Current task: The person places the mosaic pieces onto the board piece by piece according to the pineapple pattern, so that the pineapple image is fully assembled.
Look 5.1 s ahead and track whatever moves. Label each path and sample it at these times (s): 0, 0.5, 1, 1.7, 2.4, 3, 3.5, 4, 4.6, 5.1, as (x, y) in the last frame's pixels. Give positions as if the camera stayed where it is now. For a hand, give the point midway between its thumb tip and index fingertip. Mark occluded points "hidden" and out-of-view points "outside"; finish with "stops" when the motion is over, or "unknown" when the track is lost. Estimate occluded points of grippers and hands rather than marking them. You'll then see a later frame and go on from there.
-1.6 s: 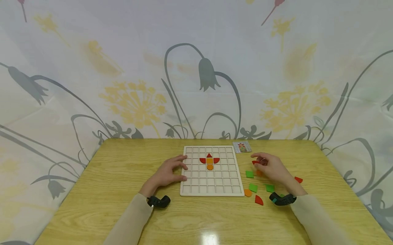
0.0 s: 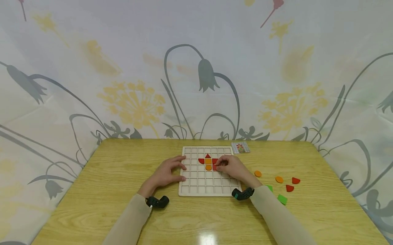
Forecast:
red quarter-circle mosaic piece: (296, 180) (296, 180) (296, 180) (296, 180) (296, 180) (296, 180) (296, 180) (294, 180) (295, 175) (277, 165)
right hand: (217, 167) (218, 167) (218, 169) (218, 167) (252, 159) (293, 174) (294, 178) (292, 178) (292, 175) (273, 167)

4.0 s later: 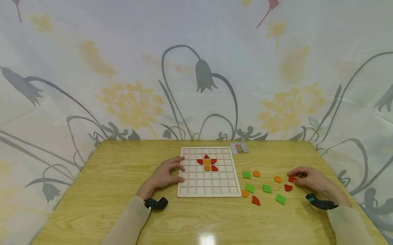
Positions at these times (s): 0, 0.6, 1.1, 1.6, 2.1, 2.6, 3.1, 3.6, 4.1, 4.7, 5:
red quarter-circle mosaic piece: (292, 179) (294, 174) (275, 165) (230, 166) (202, 165) (200, 168) stops
right hand: (291, 178) (291, 174) (271, 166) (232, 166) (207, 164) (203, 165) (202, 166) (204, 163) (221, 157) (256, 163) (250, 169)

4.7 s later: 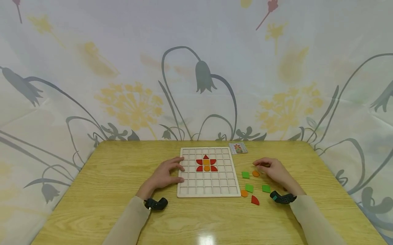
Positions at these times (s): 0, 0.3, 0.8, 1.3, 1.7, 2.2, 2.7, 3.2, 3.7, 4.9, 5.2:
green square mosaic piece: (246, 175) (246, 175) (246, 175) (247, 170) (245, 165) (233, 164) (214, 172) (209, 175) stops
right hand: (255, 164) (249, 169) (246, 174) (248, 169) (247, 163) (235, 164) (216, 173) (211, 176) (209, 176) (257, 167) (257, 170)

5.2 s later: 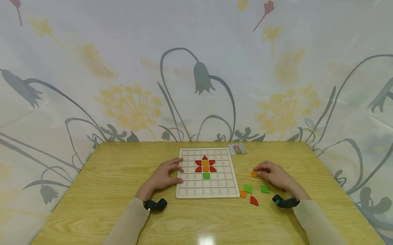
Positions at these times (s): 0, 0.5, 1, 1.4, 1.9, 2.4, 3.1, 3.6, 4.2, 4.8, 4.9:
orange round mosaic piece: (254, 174) (254, 175) (253, 177) (247, 180) (248, 178) (252, 169) (228, 169) (216, 174) stops
right hand: (256, 170) (255, 172) (255, 173) (249, 175) (249, 177) (252, 168) (229, 169) (217, 174) stops

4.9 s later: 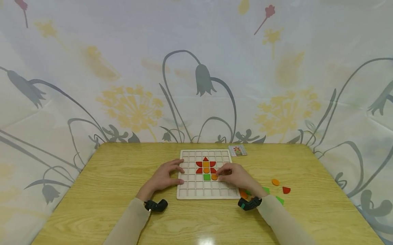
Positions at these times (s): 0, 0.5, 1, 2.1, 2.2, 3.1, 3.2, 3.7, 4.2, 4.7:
orange round mosaic piece: (276, 182) (276, 182) (276, 182) (276, 181) (276, 180) (261, 173) (256, 174) (232, 178) (212, 176) (201, 178)
right hand: (219, 176) (246, 170) (276, 175) (274, 180) (274, 181) (260, 173) (256, 173) (233, 179) (213, 176) (204, 179)

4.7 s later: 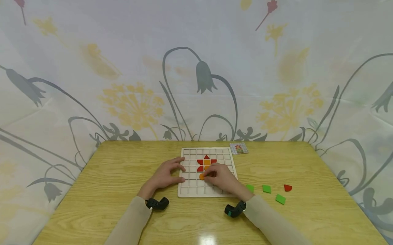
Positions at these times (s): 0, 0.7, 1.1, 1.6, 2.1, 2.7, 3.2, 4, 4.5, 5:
orange round mosaic piece: (245, 193) (245, 193) (245, 193) (245, 193) (245, 194) (245, 193) (240, 183) (213, 183) (210, 183) (209, 182)
right hand: (205, 177) (202, 177) (210, 172) (240, 179) (244, 193) (245, 192) (239, 183) (214, 184) (211, 183) (211, 181)

